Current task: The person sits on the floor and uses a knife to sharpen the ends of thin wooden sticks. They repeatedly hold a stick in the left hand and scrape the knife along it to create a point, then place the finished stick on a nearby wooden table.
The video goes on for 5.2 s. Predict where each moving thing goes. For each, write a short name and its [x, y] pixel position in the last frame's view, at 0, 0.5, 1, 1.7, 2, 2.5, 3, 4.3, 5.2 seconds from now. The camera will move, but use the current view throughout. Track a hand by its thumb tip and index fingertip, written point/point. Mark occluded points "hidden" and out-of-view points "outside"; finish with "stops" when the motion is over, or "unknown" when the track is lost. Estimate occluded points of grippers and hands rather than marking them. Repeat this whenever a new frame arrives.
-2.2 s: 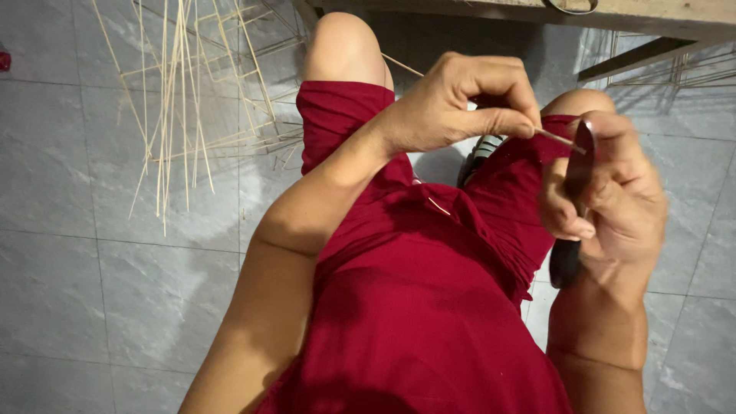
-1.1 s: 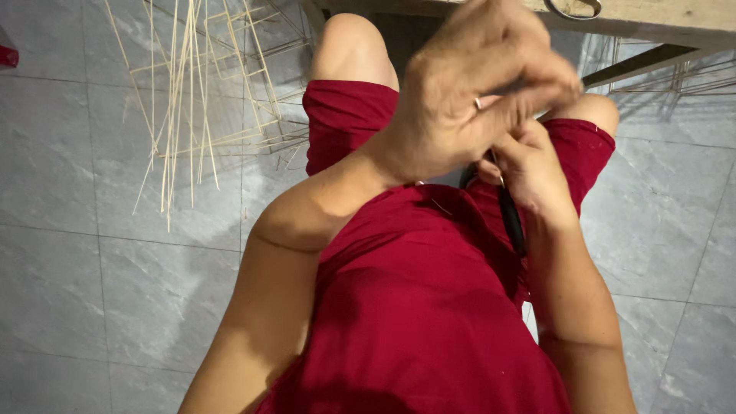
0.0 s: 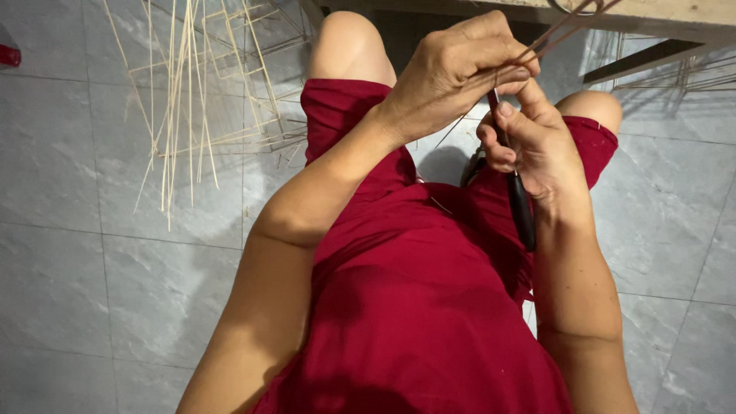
black-handled knife: [511, 170] [524, 146] [538, 171] [534, 173] [532, 175] [532, 170] [557, 161] [573, 141] [677, 142]
thin bamboo stick: [517, 67] [518, 125] [533, 131] [547, 125] [545, 127] [539, 128] [539, 131] [511, 131] [469, 137]
left hand: [528, 80]/[535, 60] [459, 100]/[474, 121] [485, 154]/[496, 184] [494, 152]/[495, 183] [488, 161]/[490, 189] [476, 164]/[476, 190] [483, 152]/[494, 178] [464, 159]/[481, 159] [406, 166]/[423, 172]
right hand: [503, 104]/[498, 85] [517, 143]/[541, 113] [524, 152]/[569, 111] [525, 151]/[548, 125] [530, 149]/[549, 136] [530, 144]/[544, 129] [552, 128]/[573, 120] [583, 89]/[582, 93] [711, 53]/[704, 52]

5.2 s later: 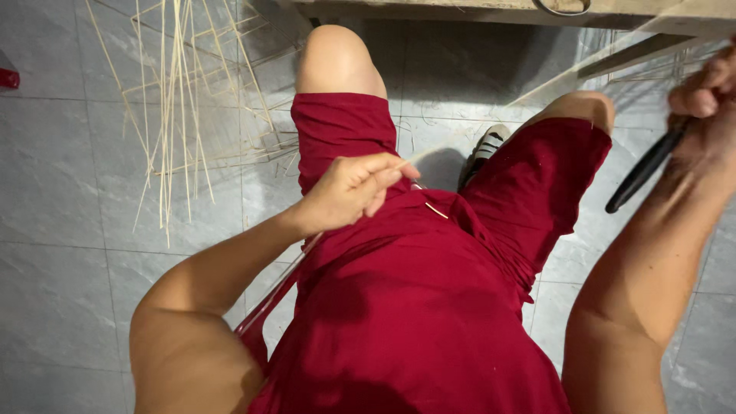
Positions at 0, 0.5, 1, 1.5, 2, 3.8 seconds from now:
black-handled knife: [673, 136] [523, 136] [530, 129] [581, 113] [501, 108] [590, 61]
thin bamboo stick: [460, 138] [457, 117] [467, 119] [535, 131] [458, 128] [535, 49]
thin split bamboo strip: hidden [451, 122] [429, 118] [424, 100] [456, 106] [348, 89]
left hand: [399, 169]/[417, 174] [457, 118]/[478, 125] [457, 74]/[461, 73] [448, 27]/[442, 45] [496, 16]/[493, 24] outside
right hand: [702, 44]/[695, 44] [526, 76]/[515, 73] [540, 54]/[536, 63] [595, 46]/[582, 48] [476, 56]/[487, 59] outside

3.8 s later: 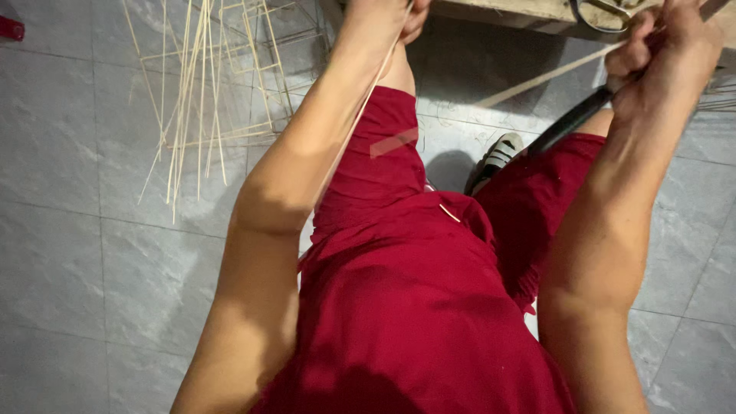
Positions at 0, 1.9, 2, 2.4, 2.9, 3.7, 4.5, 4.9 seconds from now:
black-handled knife: [615, 90] [547, 126] [542, 125] [565, 97] [583, 167] [562, 190] stops
thin bamboo stick: [563, 71] [544, 89] [537, 95] [530, 116] [576, 113] stops
right hand: outside/[660, 22] [578, 51]/[561, 62] [579, 46]/[562, 63] [558, 70]/[518, 83] [645, 114]/[587, 90] [595, 158]/[598, 122] [586, 156]/[598, 129] [587, 155]/[598, 130]

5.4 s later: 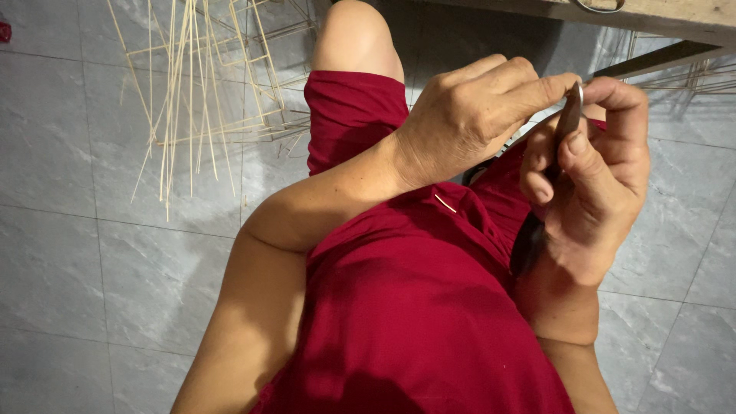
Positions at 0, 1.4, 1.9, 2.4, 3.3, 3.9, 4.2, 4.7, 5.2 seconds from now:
black-handled knife: [553, 170] [541, 161] [531, 208] [538, 173] [578, 141] [551, 160] [613, 147] [528, 172] [513, 134]
thin bamboo stick: [560, 95] [545, 97] [544, 102] [548, 116] [557, 120] [523, 116] [531, 124] [478, 111] [490, 97]
thin split bamboo strip: hidden hidden hidden hidden hidden hidden hidden [487, 109] [489, 93]
left hand: [538, 103]/[575, 75] [520, 103]/[545, 87] [556, 114]/[564, 81] [490, 227]/[506, 184] [464, 169]/[467, 196] [492, 127]/[504, 150] [461, 153]/[470, 171] [461, 122]/[473, 118] [472, 107]/[474, 107]
right hand: [575, 132]/[586, 108] [566, 115]/[565, 104] [545, 120]/[563, 101] [539, 118]/[571, 102] [570, 112]/[615, 109] [543, 110]/[581, 92] [621, 89]/[647, 76] [563, 105]/[546, 94] [504, 85]/[506, 91]

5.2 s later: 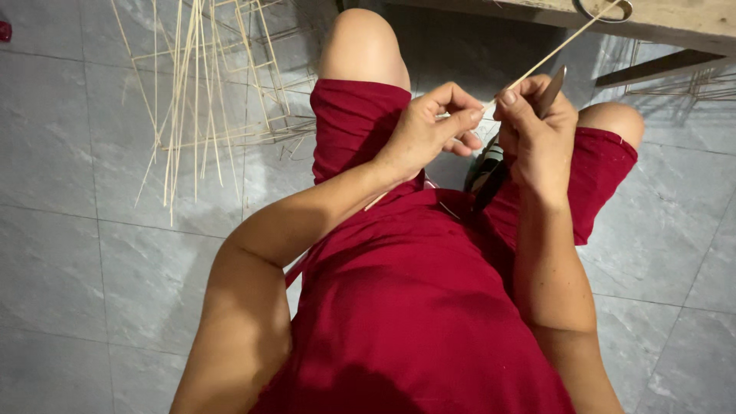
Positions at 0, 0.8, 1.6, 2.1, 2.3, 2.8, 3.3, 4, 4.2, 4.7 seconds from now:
black-handled knife: [517, 140] [506, 101] [517, 2] [504, 140] [611, 97] [699, 124] outside [640, 181] [634, 185] [598, 177]
thin bamboo stick: [495, 103] [461, 84] [444, 17] [465, 70] [530, 102] [572, 123] [612, 78] [527, 65] [545, 80] [565, 115]
thin split bamboo strip: [497, 101] [467, 63] outside outside outside outside outside hidden hidden hidden
left hand: [477, 112]/[478, 113] [469, 62]/[472, 65] [440, 17]/[447, 16] [464, 71]/[467, 71] [469, 128]/[469, 126] [415, 164]/[414, 163] [547, 102]/[569, 81] [589, 190]/[615, 172] [584, 253]/[616, 234] [571, 132]/[591, 108]
right hand: [509, 92]/[511, 98] [489, 48]/[492, 53] outside [518, 98]/[495, 96] [591, 72]/[580, 71] [716, 83]/[693, 86] outside [716, 194]/[636, 110] [675, 206]/[645, 136] [631, 175]/[644, 111]

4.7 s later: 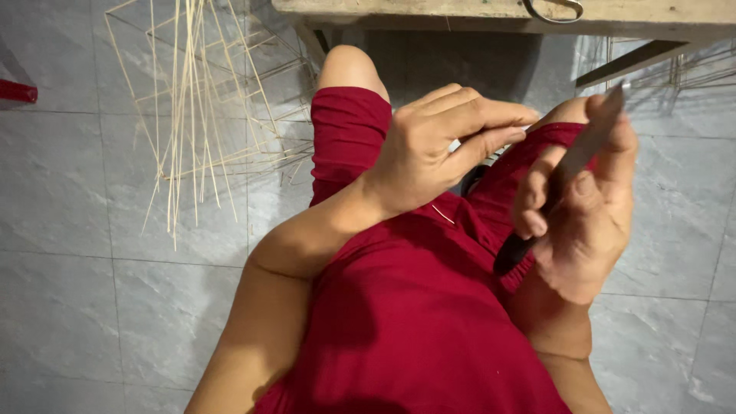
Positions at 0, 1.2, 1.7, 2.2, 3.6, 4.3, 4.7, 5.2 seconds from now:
black-handled knife: [561, 178] [534, 179] [530, 175] [529, 170] [530, 154] [555, 153] [532, 151] [522, 154]
thin bamboo stick: [512, 127] [503, 107] [502, 106] [506, 104] [534, 97] [550, 114] [548, 108] [529, 120]
left hand: [521, 141]/[532, 118] [520, 125]/[538, 108] [514, 113]/[536, 97] [512, 113]/[533, 92] [509, 99]/[516, 51] [450, 190]/[459, 179] [468, 135]/[481, 122] [482, 142]/[490, 170]
right hand: [586, 174]/[596, 113] [552, 174]/[558, 127] [544, 164]/[553, 128] [545, 153]/[543, 125] [545, 125]/[549, 101] [563, 122]/[590, 81] [529, 137]/[565, 97] [517, 144]/[541, 111]

